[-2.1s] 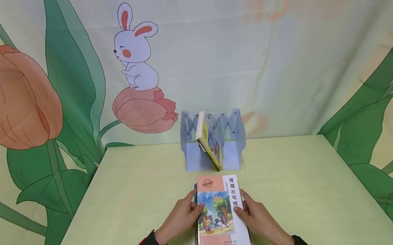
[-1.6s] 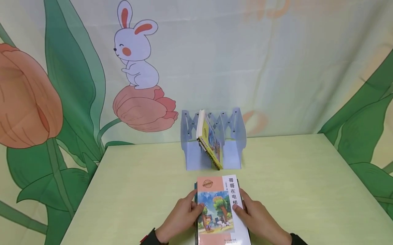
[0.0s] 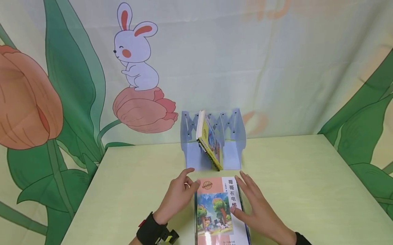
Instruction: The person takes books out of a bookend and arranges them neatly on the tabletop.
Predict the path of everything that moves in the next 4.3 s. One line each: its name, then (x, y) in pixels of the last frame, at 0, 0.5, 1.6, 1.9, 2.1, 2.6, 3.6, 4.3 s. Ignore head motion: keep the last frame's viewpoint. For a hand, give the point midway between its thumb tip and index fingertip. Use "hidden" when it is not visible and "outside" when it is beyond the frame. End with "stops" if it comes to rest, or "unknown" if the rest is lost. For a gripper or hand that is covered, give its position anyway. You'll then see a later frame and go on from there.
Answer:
left hand: (194, 168) (194, 150) (198, 140) (198, 139) (198, 137) (198, 135) (195, 132) (192, 132)

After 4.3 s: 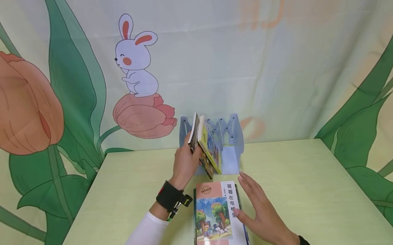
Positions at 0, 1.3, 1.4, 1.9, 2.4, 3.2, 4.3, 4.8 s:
dark Sherlock Holmes book: (200, 148) (192, 154) (192, 154) (188, 155) (194, 160) (205, 170) (211, 186) (215, 177)
left hand: (191, 136) (181, 145) (180, 145) (175, 147) (178, 150) (183, 157) (188, 162) (189, 160)
right hand: (228, 185) (230, 169) (230, 168) (228, 163) (228, 159) (224, 151) (225, 159) (231, 157)

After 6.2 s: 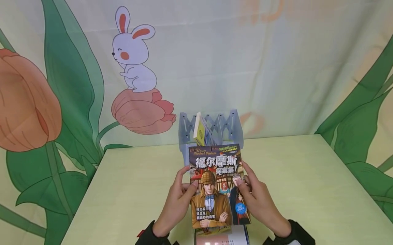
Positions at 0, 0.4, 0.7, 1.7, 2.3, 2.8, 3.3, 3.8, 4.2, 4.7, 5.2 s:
dark Sherlock Holmes book: (217, 184) (218, 193) (219, 196) (219, 209) stops
left hand: (191, 167) (192, 174) (193, 177) (195, 188) (194, 190) (194, 191) (188, 183) (188, 171) (192, 158) (191, 141) (195, 136)
right hand: (230, 164) (229, 171) (229, 174) (227, 185) (227, 187) (226, 188) (228, 182) (229, 180) (226, 185) stops

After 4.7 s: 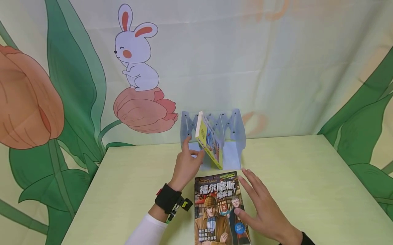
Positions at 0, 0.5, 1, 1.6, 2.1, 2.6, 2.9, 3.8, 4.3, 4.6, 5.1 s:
yellow and white illustrated book: (209, 141) (209, 141) (209, 141) (209, 141) (208, 141) (207, 140) (206, 139) (203, 136) (202, 139) (203, 143) (211, 154)
left hand: (193, 140) (197, 136) (197, 133) (199, 132) (198, 132) (198, 133) (197, 132) (193, 135) (190, 139) (189, 142) (192, 147)

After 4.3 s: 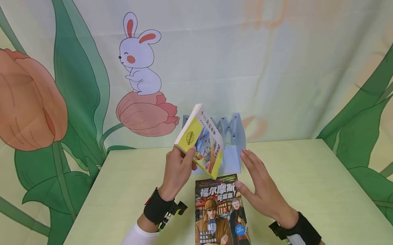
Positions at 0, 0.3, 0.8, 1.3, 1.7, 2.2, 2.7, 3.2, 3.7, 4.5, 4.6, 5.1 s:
yellow and white illustrated book: (202, 141) (204, 145) (211, 155) (216, 167) (218, 171) (218, 175) (219, 175) (221, 174) (221, 179) (222, 196) (222, 197) (221, 204)
left hand: (191, 141) (190, 144) (193, 149) (196, 153) (197, 155) (197, 155) (195, 155) (199, 170) (198, 170) (198, 183) stops
right hand: (230, 163) (230, 162) (231, 159) (232, 157) (232, 157) (230, 159) (233, 161) (235, 162) (234, 166) (231, 178) (231, 179) (229, 184)

